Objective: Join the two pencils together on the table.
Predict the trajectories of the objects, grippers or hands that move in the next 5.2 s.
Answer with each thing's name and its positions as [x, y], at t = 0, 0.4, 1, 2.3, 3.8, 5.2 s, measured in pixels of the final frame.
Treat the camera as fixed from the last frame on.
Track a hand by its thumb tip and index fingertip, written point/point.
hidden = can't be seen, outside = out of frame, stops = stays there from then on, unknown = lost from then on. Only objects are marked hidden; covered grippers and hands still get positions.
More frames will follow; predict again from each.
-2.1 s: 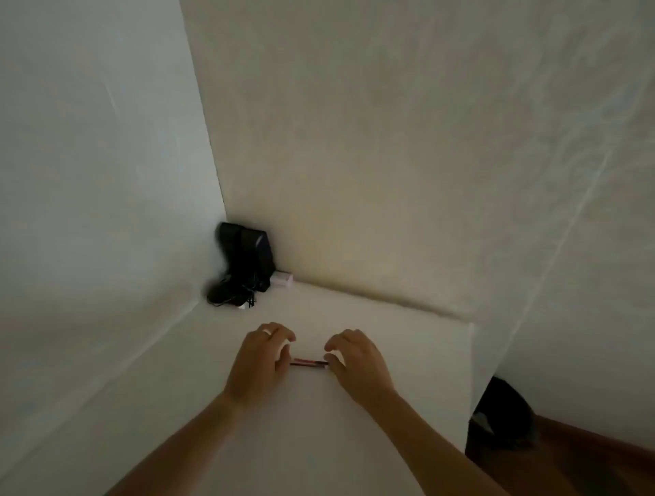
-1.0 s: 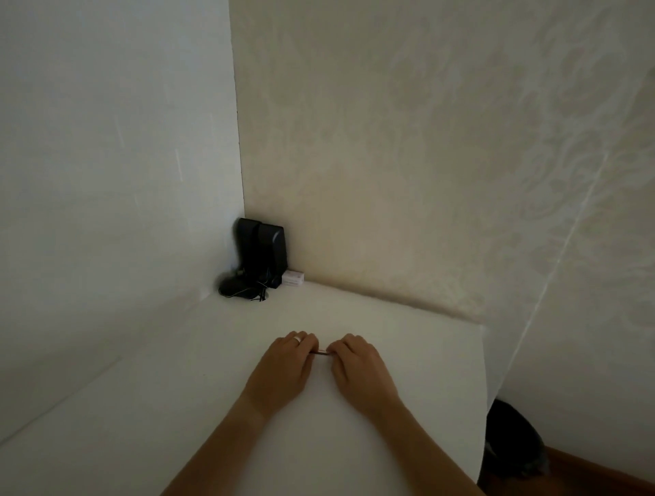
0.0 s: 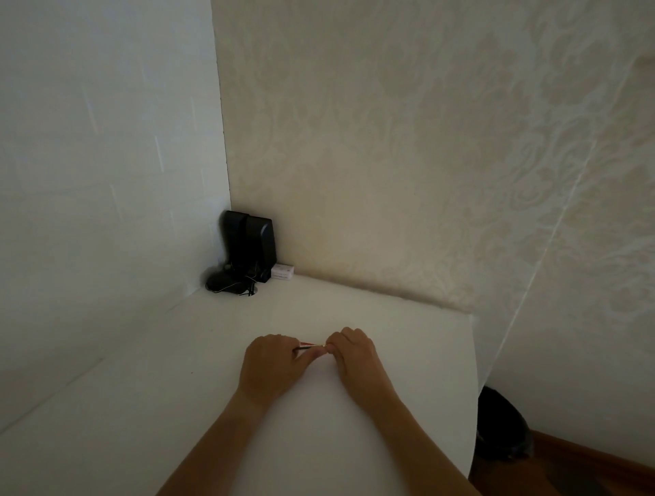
clear pen barrel with black end: [297, 349] [297, 343] [304, 342] [310, 347] [311, 341] [307, 345]
black pen refill: [301, 348] [313, 342] [314, 344] stops
left hand: [323, 348]/[284, 366] [302, 340]/[303, 346] [301, 340]/[312, 340] [305, 340]/[310, 352] [314, 341]/[316, 339] [312, 346]/[315, 344]
right hand: [336, 344]/[331, 351] [373, 352]/[369, 337] [350, 342]/[349, 341] [337, 340]/[338, 352] [341, 334]/[344, 355] [338, 334]/[347, 357]

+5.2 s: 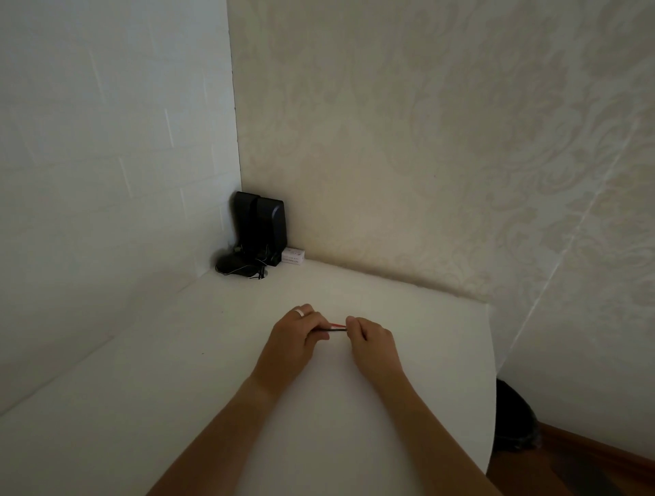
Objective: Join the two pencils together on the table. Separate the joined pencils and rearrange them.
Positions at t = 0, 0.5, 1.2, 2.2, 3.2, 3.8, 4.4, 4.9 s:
clear pen barrel with black end: [320, 329] [319, 327] [316, 328] [315, 328] [315, 329] [315, 328] [314, 328] [305, 326]
small gold pen tip: hidden hidden hidden hidden [347, 329] [345, 328] [350, 328] [377, 316]
left hand: [325, 331]/[328, 329] [313, 332]/[325, 337] [307, 331]/[322, 335] [305, 333]/[322, 335] [315, 329]/[326, 333] [319, 326]/[326, 332] [322, 322]/[329, 326] [313, 322]/[320, 325]
right hand: [352, 319]/[362, 342] [350, 322]/[352, 337] [348, 325]/[346, 330] [346, 325]/[345, 330] [349, 332]/[345, 327] [346, 325]/[347, 323] [351, 332]/[347, 327] [381, 320]/[378, 313]

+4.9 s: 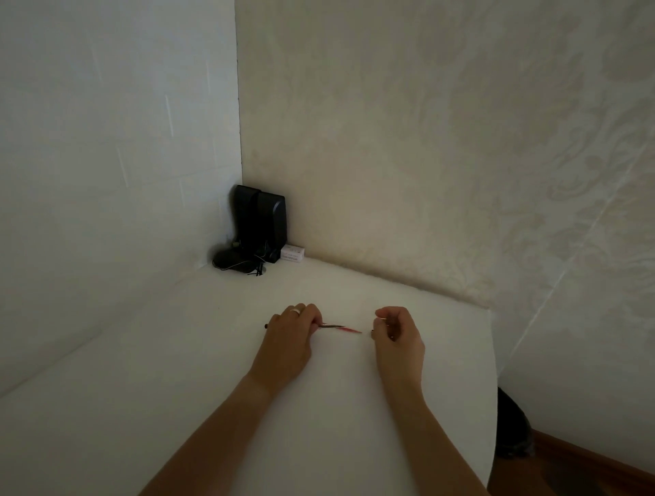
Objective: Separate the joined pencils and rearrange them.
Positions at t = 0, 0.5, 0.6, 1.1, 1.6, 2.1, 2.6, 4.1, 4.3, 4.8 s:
clear pen barrel with black end: [303, 326] [304, 328] [303, 328] [303, 328] [308, 328] [306, 327] [264, 310] [276, 313] stops
red pen refill: [336, 327] [336, 327] [336, 327] [336, 327] [336, 327] [336, 327] [336, 327] [333, 311] [338, 312] [344, 317]
black pen refill: [326, 326] [325, 328] [325, 329] [325, 330] [333, 332] [334, 333] [348, 331] [340, 339] stops
small gold pen tip: [378, 319] hidden hidden hidden hidden hidden [365, 320] hidden hidden hidden
left hand: [311, 323]/[318, 326] [313, 327]/[322, 329] [314, 327]/[322, 328] [313, 327]/[322, 329] [315, 328]/[325, 331] [310, 329]/[323, 329] [266, 339]/[289, 313] [286, 317]/[297, 308] [290, 315]/[299, 309] [304, 307]/[305, 313]
right hand: [382, 323]/[378, 316] [373, 313]/[372, 316] [371, 314]/[371, 318] [371, 311]/[372, 313] [352, 340]/[351, 337] [355, 340]/[352, 330] [373, 338]/[368, 336] [363, 319]/[359, 322] [371, 333]/[358, 315] [374, 334]/[361, 322]

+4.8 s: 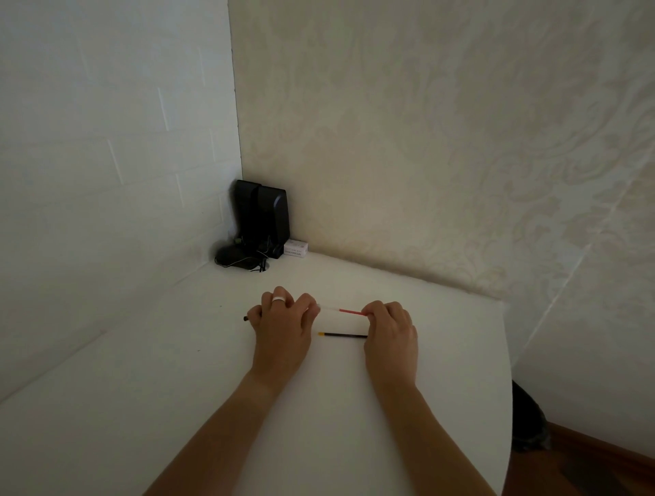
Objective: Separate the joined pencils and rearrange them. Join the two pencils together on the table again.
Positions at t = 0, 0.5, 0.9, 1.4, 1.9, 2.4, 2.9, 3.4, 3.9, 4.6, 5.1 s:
clear pen barrel with black end: [283, 312] [283, 312] [283, 312] [293, 314] [297, 318] [299, 320] [296, 320] [289, 320] [291, 320] [295, 320] [298, 321]
red pen refill: [349, 312] [350, 311] [348, 312] [331, 314] [329, 319] [321, 320] [319, 321] [312, 321] [315, 320] stops
small gold pen tip: hidden hidden hidden hidden hidden hidden hidden hidden [357, 311] [338, 319] [337, 320]
left hand: [307, 303]/[309, 309] [310, 308]/[312, 311] [309, 310]/[313, 311] [321, 314]/[321, 314] [328, 319]/[327, 318] [333, 317]/[332, 318] [332, 321]/[332, 320] [324, 318]/[325, 320] [324, 318]/[327, 317] [329, 319]/[332, 319] [334, 321]/[333, 316]
right hand: [380, 329]/[367, 317] [382, 328]/[368, 316] [379, 326]/[366, 315] [349, 323]/[338, 301] [350, 319]/[348, 317] [347, 318]/[346, 323] [348, 319]/[345, 322] [377, 310]/[376, 306] [363, 309]/[359, 310] [346, 322]/[343, 321] [343, 327]/[341, 317]

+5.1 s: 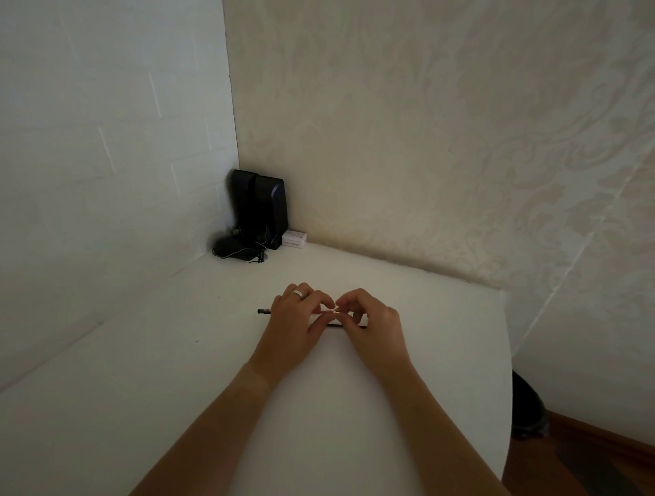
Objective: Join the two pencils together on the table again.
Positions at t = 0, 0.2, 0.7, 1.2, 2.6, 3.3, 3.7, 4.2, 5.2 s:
red pen refill: [317, 312] hidden hidden hidden hidden hidden [333, 306] [331, 311] [325, 305]
left hand: [333, 311]/[332, 306] [331, 313]/[329, 309] [332, 311]/[330, 311] [330, 313]/[330, 312] [333, 310]/[329, 312] [332, 311]/[328, 313] [324, 307]/[327, 305] [319, 310]/[325, 307] [315, 304]/[321, 299]
right hand: [342, 317]/[340, 307] [342, 316]/[339, 311] [341, 312]/[337, 319] [344, 309]/[342, 316] [341, 316]/[341, 317] [341, 313]/[339, 322] [350, 307]/[347, 310] [348, 309]/[345, 321] [369, 315]/[367, 311]

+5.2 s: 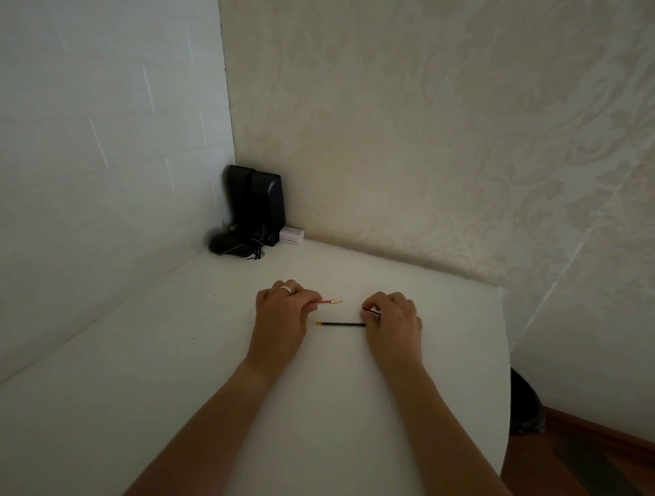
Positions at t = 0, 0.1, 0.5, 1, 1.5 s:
black pen cap: [372, 311] [369, 307] [348, 305] [341, 306] [339, 307]
right hand: [367, 312]/[365, 308] [364, 309]/[363, 305] [347, 307]/[342, 305] [342, 307]/[337, 305] [341, 306]/[336, 306]

